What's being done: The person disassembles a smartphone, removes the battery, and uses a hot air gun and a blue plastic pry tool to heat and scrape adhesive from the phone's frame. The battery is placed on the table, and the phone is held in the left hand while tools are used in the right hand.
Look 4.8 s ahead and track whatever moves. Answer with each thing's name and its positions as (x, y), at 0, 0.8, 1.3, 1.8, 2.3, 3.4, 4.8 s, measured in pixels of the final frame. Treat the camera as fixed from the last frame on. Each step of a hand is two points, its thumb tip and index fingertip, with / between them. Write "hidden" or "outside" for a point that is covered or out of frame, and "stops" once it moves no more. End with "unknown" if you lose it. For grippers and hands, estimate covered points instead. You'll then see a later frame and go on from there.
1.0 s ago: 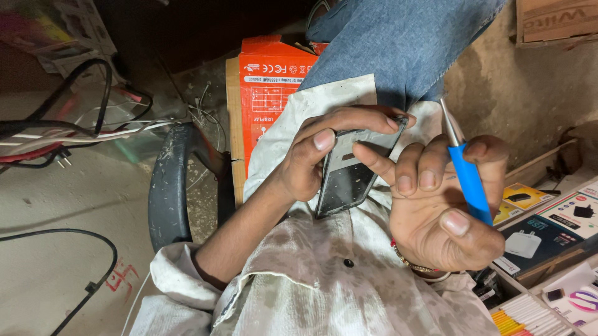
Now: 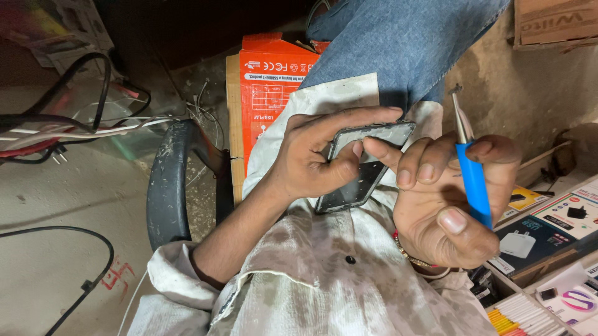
smartphone frame: (362, 169) (360, 171) (361, 174) (363, 173) (358, 157) (332, 143) (338, 134)
blue-handled pry tool: (471, 168) (495, 175) (493, 175) (496, 173) (445, 158) (379, 143) (357, 202)
left hand: (349, 152)/(385, 113) (344, 150)/(381, 122) (350, 154)/(385, 126) (364, 148)/(391, 123) (325, 102)/(383, 103) (329, 67)/(372, 77) (319, 62)/(363, 62)
right hand: (452, 215)/(473, 157) (469, 216)/(508, 165) (472, 216)/(510, 165) (472, 213)/(508, 162) (456, 189)/(462, 132) (349, 132)/(358, 113) (325, 184)/(327, 169)

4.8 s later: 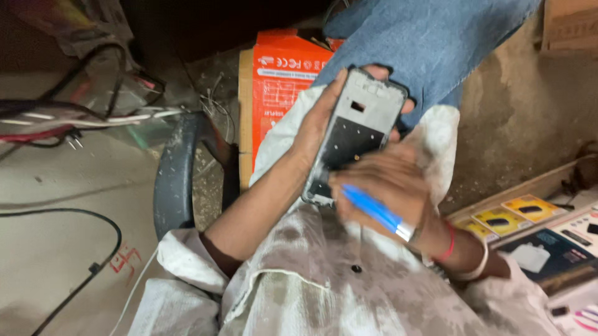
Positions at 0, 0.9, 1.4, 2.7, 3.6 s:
smartphone frame: (355, 138) (362, 146) (344, 115) hidden (205, 14)
blue-handled pry tool: (370, 206) (436, 141) (444, 143) hidden hidden
left hand: (344, 66)/(387, 69) (341, 75)/(392, 74) (269, 131)/(301, 67) (138, 94)/outside (265, 39)/(271, 44)
right hand: (338, 186)/(342, 171) (401, 126)/(415, 107) (417, 125)/(420, 107) unknown

